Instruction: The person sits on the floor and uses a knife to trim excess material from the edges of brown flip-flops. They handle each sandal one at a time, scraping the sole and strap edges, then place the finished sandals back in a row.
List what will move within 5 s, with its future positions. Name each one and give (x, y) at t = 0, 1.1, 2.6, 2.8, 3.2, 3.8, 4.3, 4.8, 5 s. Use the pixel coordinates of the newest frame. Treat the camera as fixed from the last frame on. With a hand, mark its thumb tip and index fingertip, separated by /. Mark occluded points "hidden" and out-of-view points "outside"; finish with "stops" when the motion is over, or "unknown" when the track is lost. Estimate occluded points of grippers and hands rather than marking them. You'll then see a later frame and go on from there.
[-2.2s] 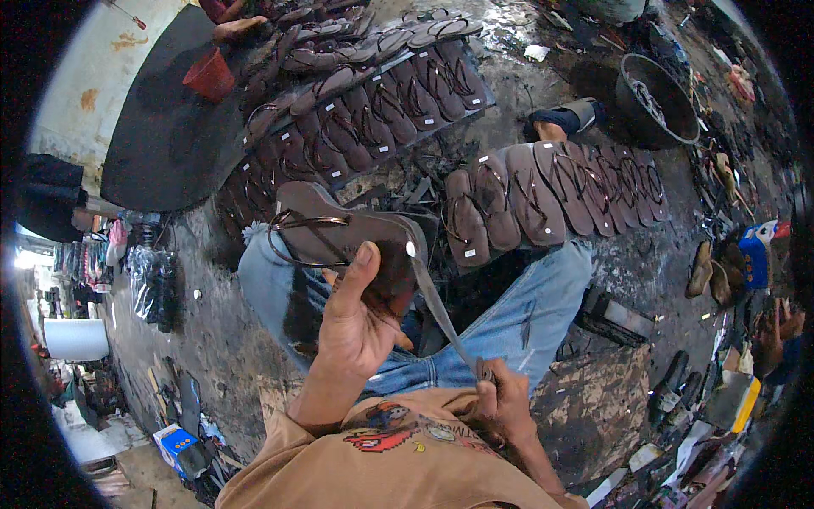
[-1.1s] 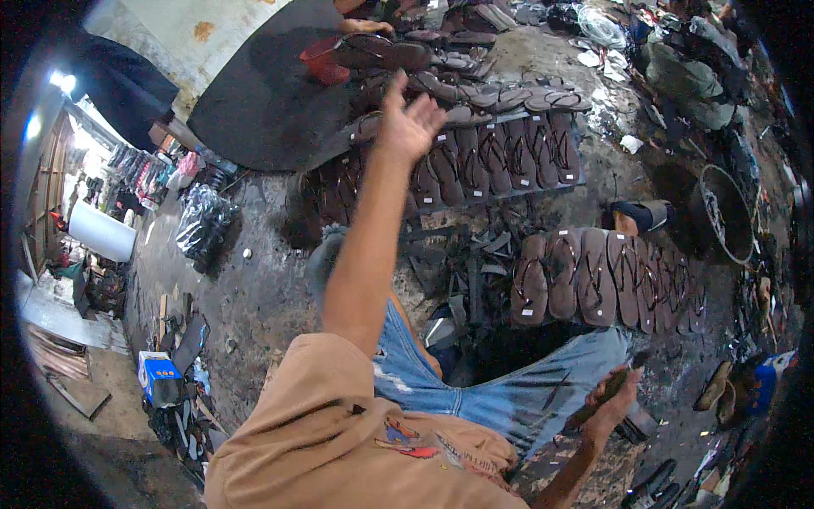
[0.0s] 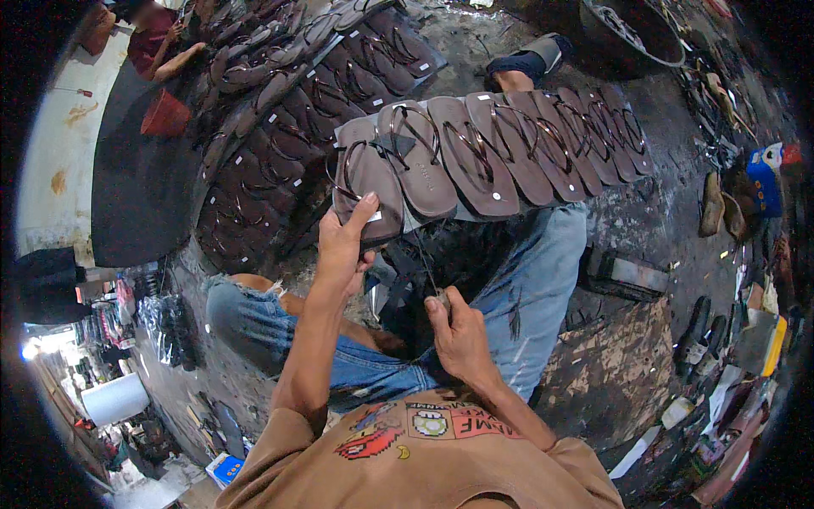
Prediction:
long knife: (429, 270) hidden (392, 144) (389, 309) (347, 276) (398, 225) (397, 242) (333, 302) (317, 306)
brown flip-flop: (366, 186) (365, 183) (308, 350) (313, 375) (318, 374) (300, 334) (287, 265) (311, 304) (301, 309)
brown flip-flop: (420, 159) (416, 163) (431, 192) stops
left hand: (374, 196)/(369, 207) (371, 196)/(367, 203) (277, 282)/(305, 269) (281, 306)/(310, 296) (311, 316)/(330, 296) (301, 328)/(322, 287) (285, 260)/(304, 237) (341, 335)/(332, 308) (326, 339)/(321, 319)
right hand: (427, 302)/(439, 310) (404, 238)/(405, 235) (420, 310)/(416, 281) (456, 372)/(458, 359) (435, 326)/(444, 304) (409, 264)/(383, 203) (442, 340)/(452, 325) (429, 352)/(436, 333) (416, 363)/(421, 344)

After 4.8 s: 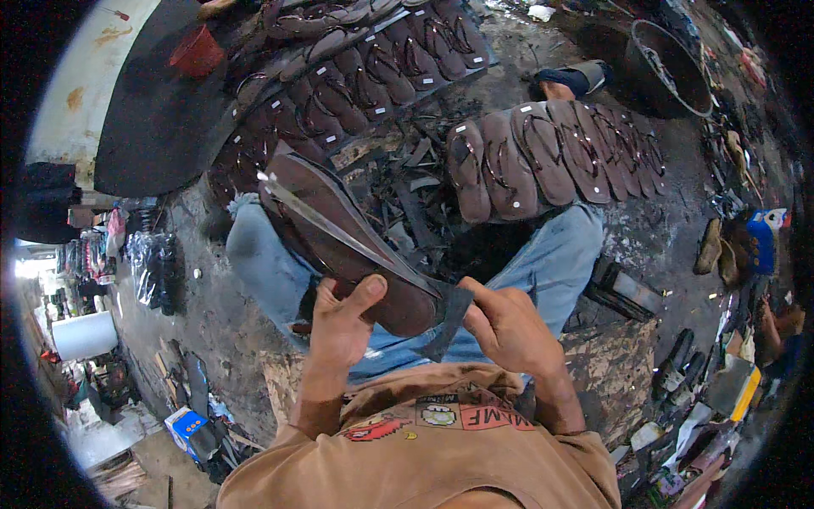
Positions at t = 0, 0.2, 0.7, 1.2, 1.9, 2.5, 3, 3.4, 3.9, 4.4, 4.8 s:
long knife: (366, 249) (346, 252) (388, 168) (400, 233) (413, 305) (412, 320) (412, 332) (422, 316) (435, 295) (579, 239) (614, 214)
brown flip-flop: (350, 244) (339, 248) (333, 248) (340, 259) (373, 314) (344, 299) (376, 377) (276, 155) (334, 239) (268, 59) (234, 51)
left hand: (373, 282)/(364, 255) (355, 284)/(351, 264) (323, 275)/(346, 267) (337, 285)/(352, 274) (313, 242)/(331, 234) (358, 279)/(351, 248) (402, 375)/(406, 346) (373, 278)/(374, 240) (366, 289)/(367, 263) (237, 92)/(272, 72) (492, 189)/(470, 196)
right hand: (456, 313)/(463, 298) (439, 325)/(443, 308) (443, 268)/(443, 261) (371, 202)/(380, 204) (475, 369)/(475, 368) (446, 218)/(441, 225) (483, 380)/(486, 372) (520, 239)/(504, 251) (491, 356)/(496, 352) (578, 242)/(554, 252) (597, 269)/(571, 271)

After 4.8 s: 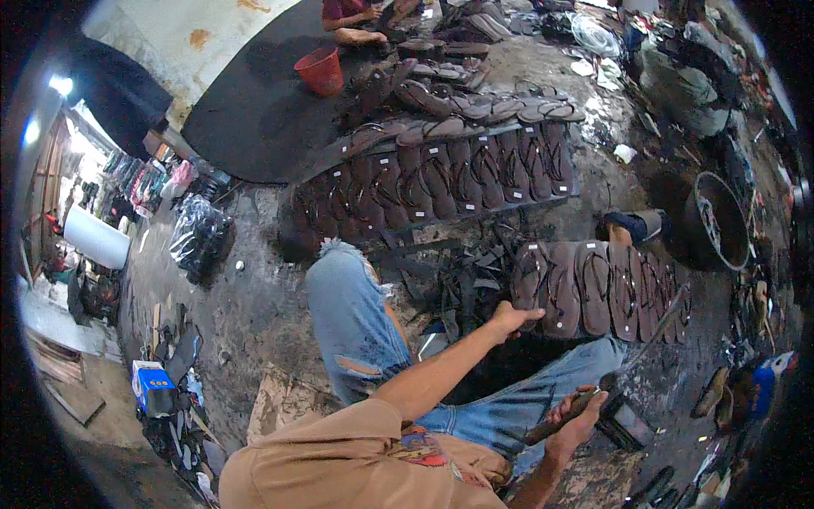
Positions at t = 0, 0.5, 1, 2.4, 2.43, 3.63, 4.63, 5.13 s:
long knife: (636, 352) (555, 351) (520, 346) hidden hidden (446, 391) (466, 277) (411, 402)
brown flip-flop: (529, 285) (524, 256) (543, 255) (534, 264) (541, 271) (436, 355) (451, 353) (396, 415)
left hand: (543, 309)/(520, 308) (519, 271)/(485, 268) (518, 256)/(504, 272) (519, 273)/(513, 289) (518, 274)/(512, 290) (407, 300)/(424, 304) (436, 321)/(437, 301) (398, 422)/(403, 394)
right hand: (609, 395)/(586, 393) (533, 384)/(533, 378) (509, 369)/(506, 378) (507, 296)/(517, 288) (508, 294)/(517, 288) (468, 456)/(472, 452) (480, 297)/(476, 308) (461, 474)/(465, 460)

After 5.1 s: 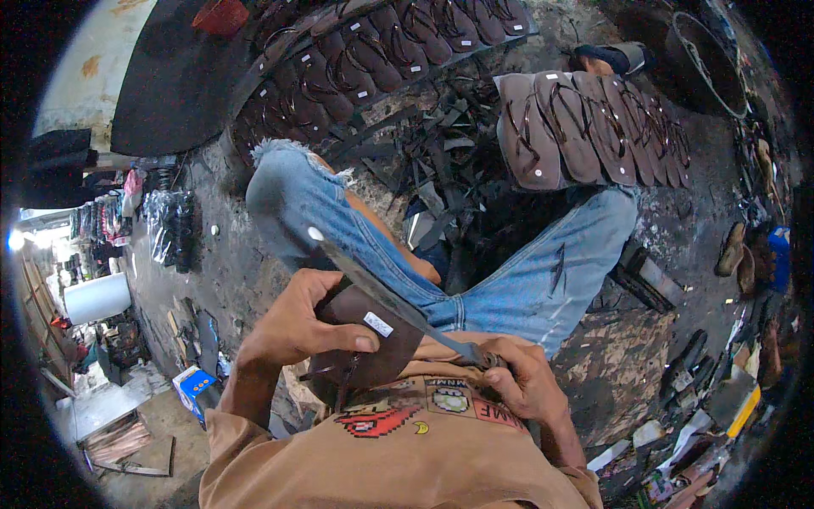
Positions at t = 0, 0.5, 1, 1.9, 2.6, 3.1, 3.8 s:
long knife: (401, 305) (358, 247) (520, 255) (365, 173) (361, 28) (443, 54) hidden
brown flip-flop: (362, 341) (429, 371) (385, 166) (365, 193) (383, 220) (374, 254) (353, 229)
left hand: (377, 344)/(377, 304) (440, 395)/(434, 364) (410, 214)/(411, 189) (404, 269)/(400, 231) (420, 312)/(404, 268) (369, 174)/(385, 166) (284, 225)/(309, 178)
right hand: (482, 379)/(484, 358) (447, 305)/(446, 300) (544, 302)/(536, 288) (455, 226)/(464, 227) (392, 71)/(400, 92) (480, 188)/(468, 182) (525, 139)/(501, 160)

